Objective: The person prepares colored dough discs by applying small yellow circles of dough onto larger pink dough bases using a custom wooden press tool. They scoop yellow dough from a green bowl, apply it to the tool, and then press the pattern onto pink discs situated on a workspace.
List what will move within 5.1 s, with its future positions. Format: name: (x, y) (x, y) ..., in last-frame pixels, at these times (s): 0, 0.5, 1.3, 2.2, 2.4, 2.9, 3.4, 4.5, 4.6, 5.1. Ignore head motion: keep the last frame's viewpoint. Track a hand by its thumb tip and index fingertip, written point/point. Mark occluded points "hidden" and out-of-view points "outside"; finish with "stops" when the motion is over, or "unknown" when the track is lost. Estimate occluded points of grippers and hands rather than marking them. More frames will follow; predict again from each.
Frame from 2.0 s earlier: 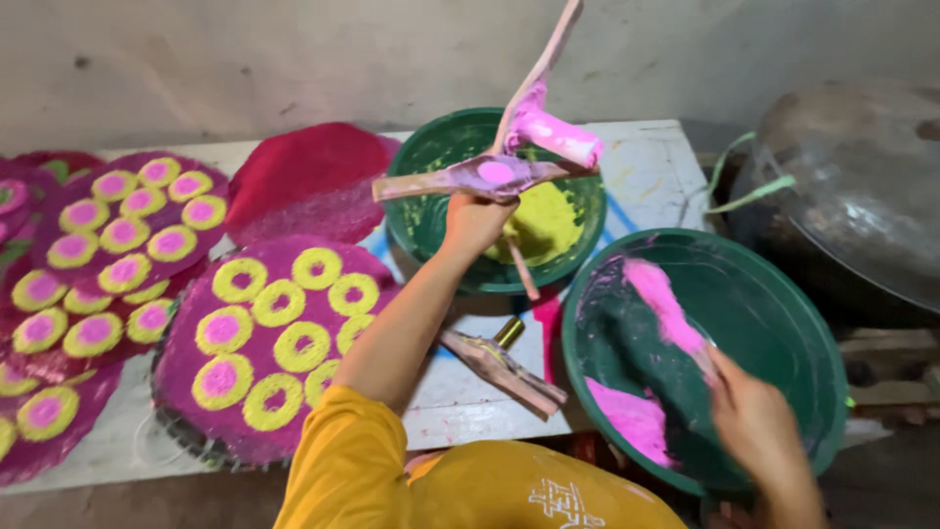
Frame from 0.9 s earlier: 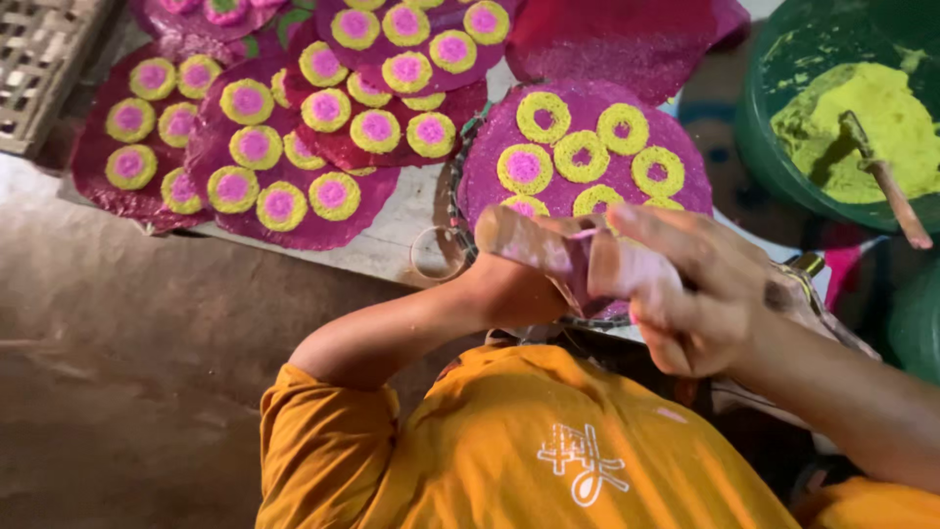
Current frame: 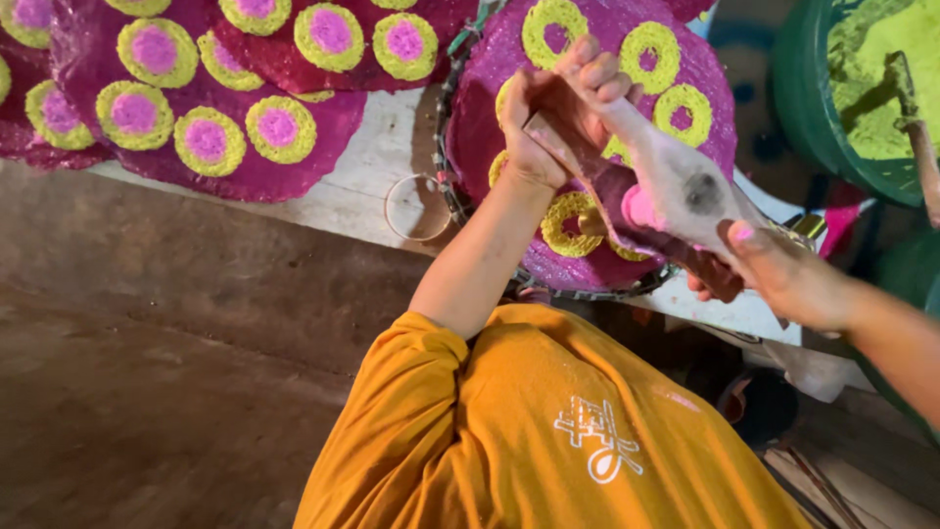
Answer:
wooden press with pink dough: (668, 198) (668, 189) (717, 123) (671, 37) (649, 8) outside outside (759, 32) (779, 46) (777, 63)
left hand: (517, 73)/(576, 62) (545, 48)/(590, 58) outside outside outside outside outside outside outside outside
right hand: (739, 229)/(689, 254) (725, 229)/(692, 264) (768, 154)/(729, 212) (724, 64)/(715, 135) (721, 20)/(678, 87) (656, 6)/(669, 67) outside/(669, 51) (820, 64)/(788, 136) (837, 79)/(814, 152) (819, 91)/(796, 134)

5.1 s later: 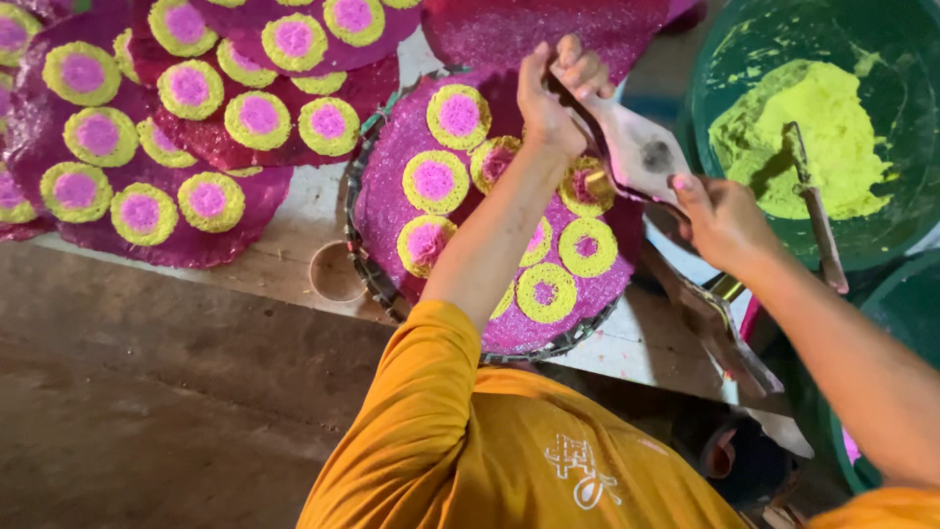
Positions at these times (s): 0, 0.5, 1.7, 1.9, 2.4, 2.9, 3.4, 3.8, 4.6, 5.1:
wooden press with pink dough: (639, 154) (648, 226) (602, 266) (608, 262) (626, 274) (665, 362) (689, 304) (687, 315) (713, 317) (713, 317)
magenta mesh mat with yellow and pink dough discs: (499, 213) (499, 213) (499, 213) (499, 213) (499, 213) (499, 213) (499, 213) (499, 213) (532, 213) (527, 217)
left hand: (544, 39)/(562, 62) (562, 114)/(576, 134) (526, 152)/(537, 174) (537, 151)/(547, 173) (545, 220)/(548, 213) (396, 337)/(407, 327) (429, 358)/(423, 338) (440, 368)/(437, 351) (399, 209)/(391, 196) (414, 214)/(411, 186)
right hand: (676, 178)/(672, 209) (697, 255)/(687, 285) (641, 297)/(642, 332) (646, 293)/(647, 323) (663, 325)/(638, 333) (666, 402)/(680, 398) (689, 346)/(711, 346) (677, 359)/(706, 336) (650, 198)/(653, 190) (646, 189)/(648, 187)

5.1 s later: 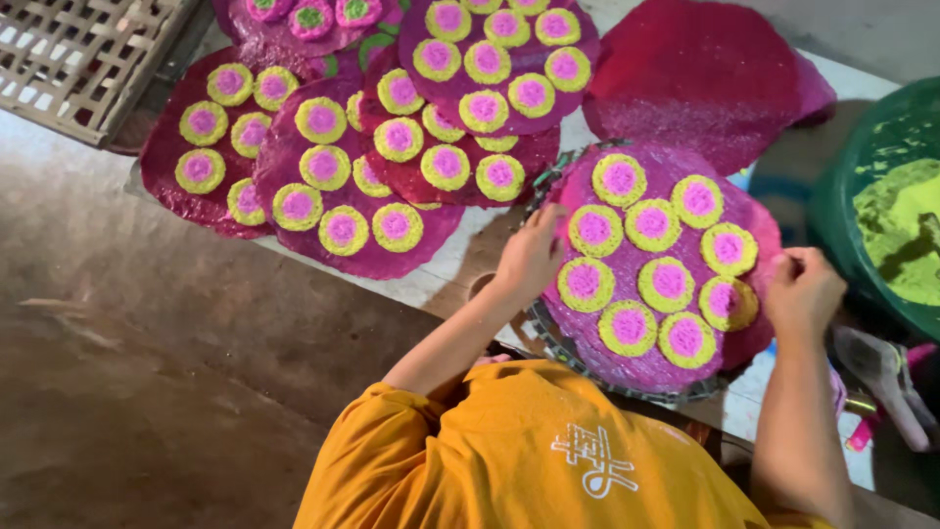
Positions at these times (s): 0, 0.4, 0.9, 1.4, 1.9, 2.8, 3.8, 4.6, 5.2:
wooden press with yellow dough: (874, 364) (874, 364) (874, 364) (874, 364) (874, 364) (850, 367) (899, 396) (735, 331) outside
magenta mesh mat with yellow and pink dough discs: (658, 264) (687, 253) (467, 170) (430, 194) stops
left hand: (558, 241)/(561, 217) (565, 235)/(583, 203) (348, 192)/(349, 153) (288, 236)/(271, 218) (523, 330)/(534, 307) (570, 301)/(534, 269) (568, 293)/(574, 283) (660, 376)/(675, 314) (756, 492)/(782, 484)
right hand: (784, 259)/(785, 258) (806, 253)/(804, 252) (570, 107)/(573, 106) (617, 160)/(626, 154) (861, 382)/(867, 391) (870, 415)/(894, 414) (910, 471)/(912, 461) (785, 398)/(780, 371) outside

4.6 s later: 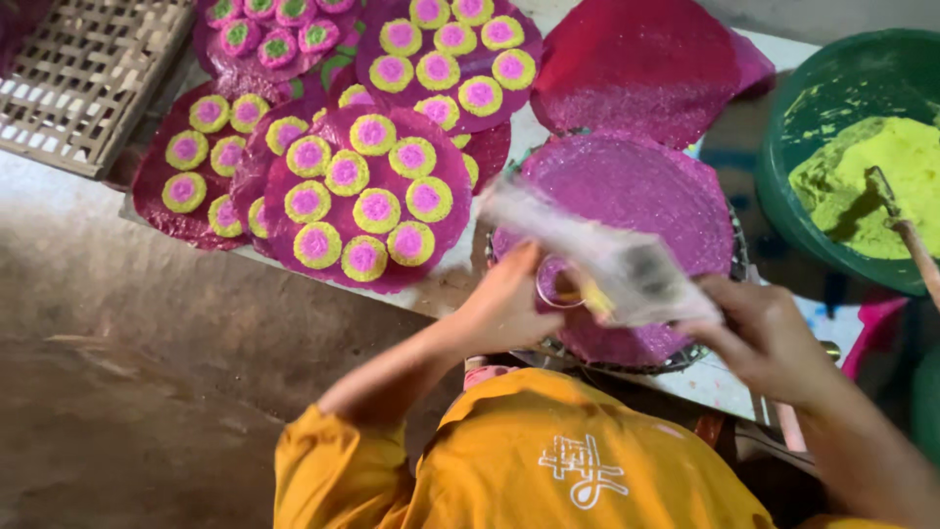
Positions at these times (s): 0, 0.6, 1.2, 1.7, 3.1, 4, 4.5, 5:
wooden press with yellow dough: (632, 275) (697, 458) (641, 294) (639, 239) (578, 172) (615, 153) (607, 146) (591, 206)
spatula with yellow dough: (906, 231) (906, 231) (906, 231) (891, 200) (710, 191) (653, 210) (664, 202) (624, 218)
left hand: (566, 329)/(571, 264) (645, 424)/(678, 417) (585, 299)/(606, 290) (635, 280)/(634, 260) (593, 214)/(601, 208) (629, 199)/(629, 198) (615, 194)/(602, 175) (593, 243)/(594, 176)
right hand: (681, 333)/(679, 309) (815, 503)/(787, 452) (938, 367)/outside (916, 220)/(924, 186) (710, 207)/(703, 200) (650, 228)/(643, 212) (666, 223)/(666, 199) (664, 246)/(666, 228)

